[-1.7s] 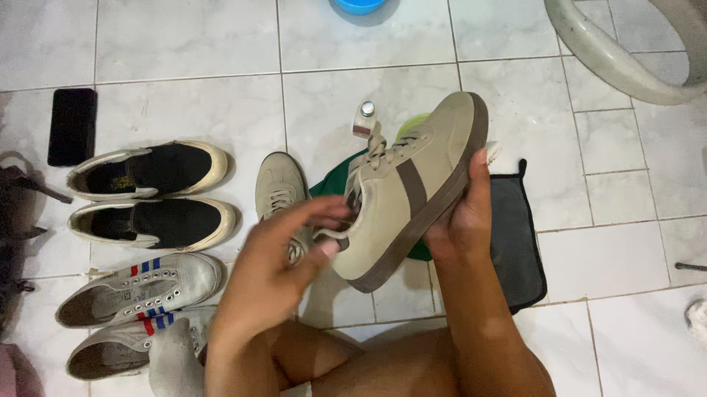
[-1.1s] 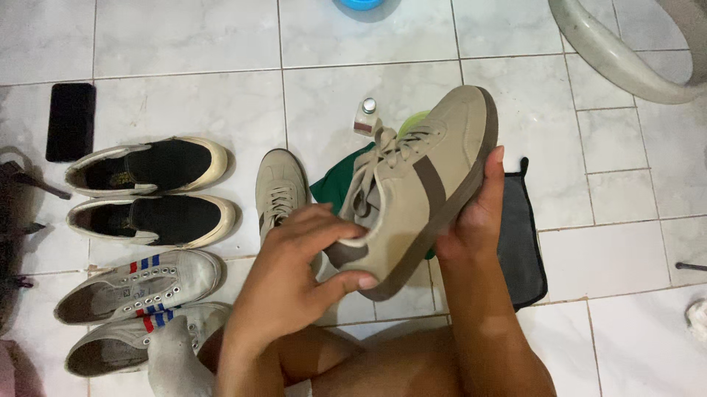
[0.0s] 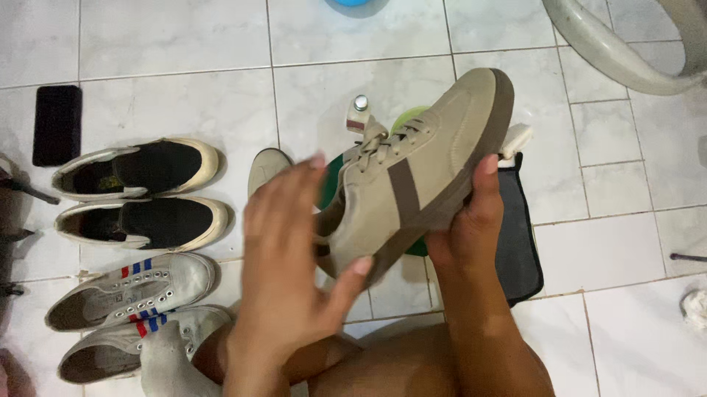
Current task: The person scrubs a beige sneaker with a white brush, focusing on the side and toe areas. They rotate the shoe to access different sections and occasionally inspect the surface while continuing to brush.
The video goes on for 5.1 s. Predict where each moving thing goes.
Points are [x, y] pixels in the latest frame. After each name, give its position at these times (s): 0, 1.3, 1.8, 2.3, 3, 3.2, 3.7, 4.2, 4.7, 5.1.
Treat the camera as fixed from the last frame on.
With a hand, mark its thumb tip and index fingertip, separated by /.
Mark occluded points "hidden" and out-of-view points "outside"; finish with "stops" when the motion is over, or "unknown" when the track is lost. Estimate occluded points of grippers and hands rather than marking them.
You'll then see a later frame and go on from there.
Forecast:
beige sneaker with brown stripe: [413, 176] [455, 150] [448, 157] [439, 166] [377, 184] [362, 186] [352, 181] [354, 172] [336, 173] [346, 165]
white brush with black handle: [513, 143] [559, 154] [555, 159] [546, 151] [529, 137] [410, 201] [359, 220] [372, 199] [326, 230] [352, 206]
left hand: [365, 263]/[323, 169] [404, 321]/[423, 260] [457, 297]/[484, 245] [372, 265]/[341, 193] [355, 263]/[350, 236] [349, 254]/[345, 228] [356, 255]/[348, 229] [355, 249]/[350, 220] [341, 249]/[333, 224] [353, 235]/[343, 216]
right hand: [493, 167]/[457, 140] [528, 164]/[504, 130] [520, 168]/[492, 141] [521, 170]/[491, 132] [485, 165]/[470, 160] [424, 223]/[419, 215] [382, 228]/[392, 227] [397, 196]/[405, 200] [363, 217]/[376, 211] [376, 196]/[389, 193]

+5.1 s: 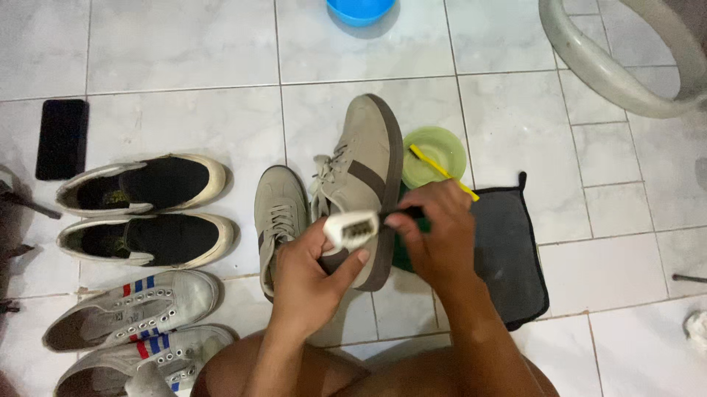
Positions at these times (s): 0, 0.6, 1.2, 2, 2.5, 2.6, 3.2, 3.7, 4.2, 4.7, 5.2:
beige sneaker with brown stripe: [359, 185] [371, 180] [379, 179] [366, 195] [370, 197] [374, 194] [376, 200] [377, 202] [380, 191] [369, 202] [368, 195]
white brush with black handle: [365, 226] [375, 228] [363, 237] [357, 256] [383, 219] [359, 253] [356, 258] [392, 204] [365, 237] [357, 254] [378, 207]
left hand: [365, 256]/[355, 236] [374, 258]/[367, 237] [373, 261]/[363, 240] [366, 266]/[360, 243] [369, 267]/[362, 245] [372, 269]/[362, 245] [372, 275]/[364, 250] [369, 268]/[362, 247] [371, 271]/[362, 244] [363, 267]/[361, 238] [365, 262]/[362, 237]
right hand: [389, 217]/[401, 214] [402, 216]/[408, 213] [388, 226]/[396, 222] [394, 226]/[407, 222] [402, 215]/[411, 212] [384, 231]/[395, 226] [390, 227]/[401, 224] [409, 207]/[418, 203] [394, 222]/[405, 211] [393, 224]/[407, 216] [399, 212]/[414, 207]

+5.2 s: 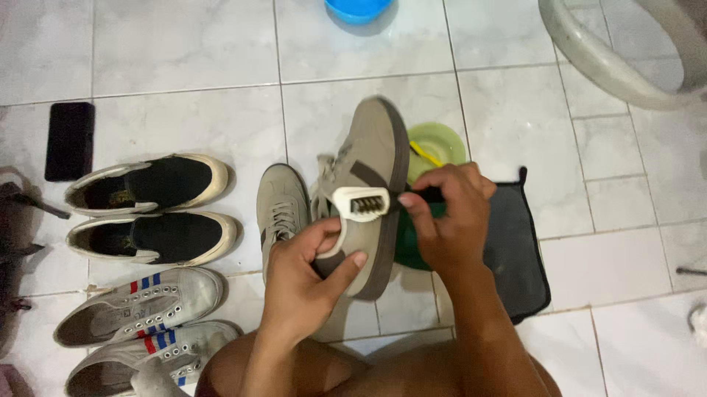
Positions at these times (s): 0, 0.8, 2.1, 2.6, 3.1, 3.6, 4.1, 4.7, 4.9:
beige sneaker with brown stripe: [365, 190] [360, 180] [405, 174] [401, 170] [405, 173] [406, 172] [413, 172] [379, 173] [378, 178]
white brush with black handle: [374, 202] [366, 214] [489, 163] [488, 166] [491, 171] [493, 174] [500, 153] [356, 230] [361, 233]
left hand: [362, 256]/[359, 232] [363, 256]/[357, 225] [342, 253]/[346, 251] [388, 276]/[341, 218] [380, 254]/[339, 212] [372, 269]/[336, 200] [361, 273]/[362, 218] [357, 255]/[349, 205] [360, 258]/[354, 212]
right hand: [395, 206]/[410, 201] [405, 208]/[412, 203] [403, 217]/[428, 167] [395, 219]/[424, 169] [393, 219]/[424, 171] [396, 223]/[431, 173] [408, 222]/[422, 172] [391, 235]/[401, 242] [386, 231]/[401, 218]

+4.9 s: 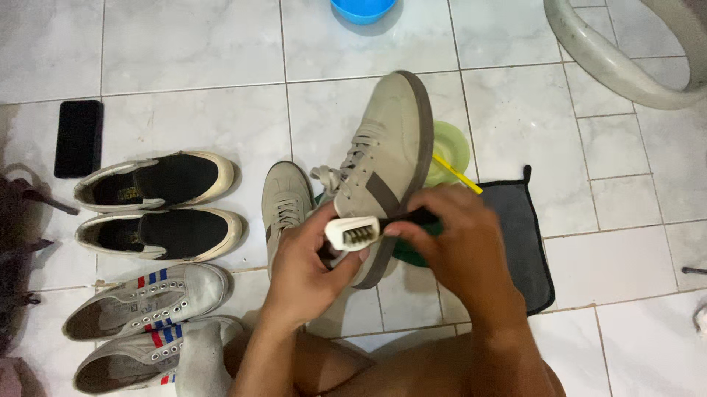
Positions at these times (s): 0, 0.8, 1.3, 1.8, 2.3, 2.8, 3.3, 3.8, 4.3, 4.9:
beige sneaker with brown stripe: [382, 176] [388, 189] [388, 198] [387, 197] [382, 197] [384, 191] [400, 208] [395, 209] [394, 206] [412, 193]
white brush with black handle: [366, 230] [376, 232] [382, 235] [373, 238] [377, 235] [382, 208] [408, 218] [374, 234] [531, 157] [522, 158]
left hand: [365, 255]/[359, 210] [366, 264]/[374, 223] [364, 269]/[374, 224] [356, 273]/[370, 216] [355, 267]/[363, 219] [358, 260]/[357, 207] [369, 278]/[376, 220] [366, 271]/[372, 223] [363, 269]/[365, 219] [369, 269]/[365, 232]
right hand: [390, 229]/[405, 215] [391, 223]/[409, 207] [398, 222]/[411, 205] [393, 224]/[405, 207] [401, 212]/[414, 199] [411, 196]/[423, 188] [435, 205]/[444, 194] [397, 217]/[412, 204] [497, 185]/[497, 176] [450, 193]/[445, 166]

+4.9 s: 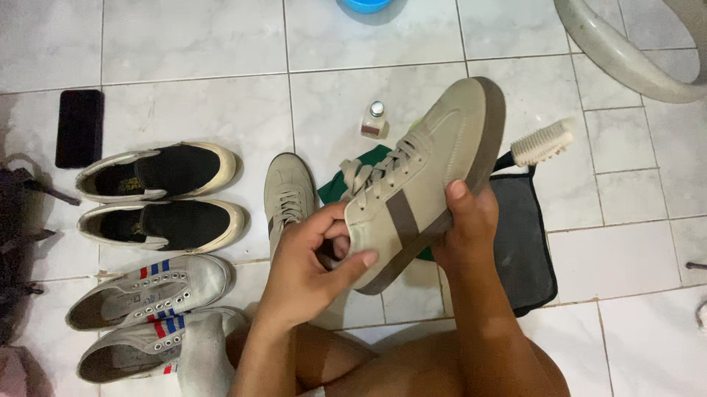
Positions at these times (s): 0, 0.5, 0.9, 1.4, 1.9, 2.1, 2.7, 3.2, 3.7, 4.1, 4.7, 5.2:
beige sneaker with brown stripe: [418, 185] [425, 184] [413, 180] [443, 168] [451, 178] [448, 180] [449, 180] [451, 177] [448, 179] [442, 184] [440, 183] [433, 182]
white brush with black handle: [530, 150] [543, 157] [528, 176] [565, 176] [567, 162] [558, 158] [552, 159] [550, 157] [547, 160] [537, 161] stops
left hand: [373, 261]/[369, 224] [375, 262]/[372, 228] [384, 261]/[350, 214] [447, 322]/[435, 264] [392, 278]/[382, 235] [392, 273]/[383, 242] [392, 266]/[386, 240] [397, 263]/[394, 241] [395, 259]/[388, 238] [391, 254]/[383, 232] [361, 236]/[366, 227] [325, 211]/[335, 216]
right hand: [456, 185]/[450, 158] [464, 192]/[462, 153] [422, 218]/[445, 176] [463, 194]/[480, 166] [511, 184]/[482, 153] [514, 180]/[476, 145] [520, 178]/[469, 141] [521, 177]/[467, 139] [519, 175]/[471, 140] [512, 168]/[462, 141] [515, 166]/[467, 140] [506, 172]/[469, 143]

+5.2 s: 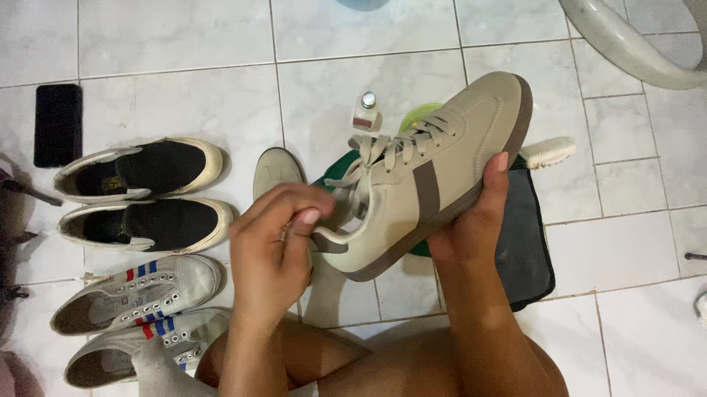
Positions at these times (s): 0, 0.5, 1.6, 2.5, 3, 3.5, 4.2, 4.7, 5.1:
beige sneaker with brown stripe: [426, 176] [424, 176] [384, 168] [371, 168] [376, 168] [373, 165] [375, 166] [376, 167] [385, 171]
white brush with black handle: [541, 154] [533, 151] [392, 188] [412, 192] [370, 208] [382, 204] stops
left hand: [309, 213]/[322, 217] [384, 249]/[360, 230] [358, 227]/[352, 213] [350, 223]/[343, 208] [358, 227]/[359, 208] [356, 225]/[353, 206] [357, 224]/[354, 205] [358, 224]/[357, 201] [368, 229]/[361, 195]
right hand: [503, 165]/[465, 134] [479, 172]/[453, 148] [409, 222]/[379, 231] [415, 214]/[395, 205] [377, 239]/[380, 188] [399, 228]/[398, 182] [397, 236]/[413, 173] [388, 235]/[424, 169] [386, 229]/[407, 167]

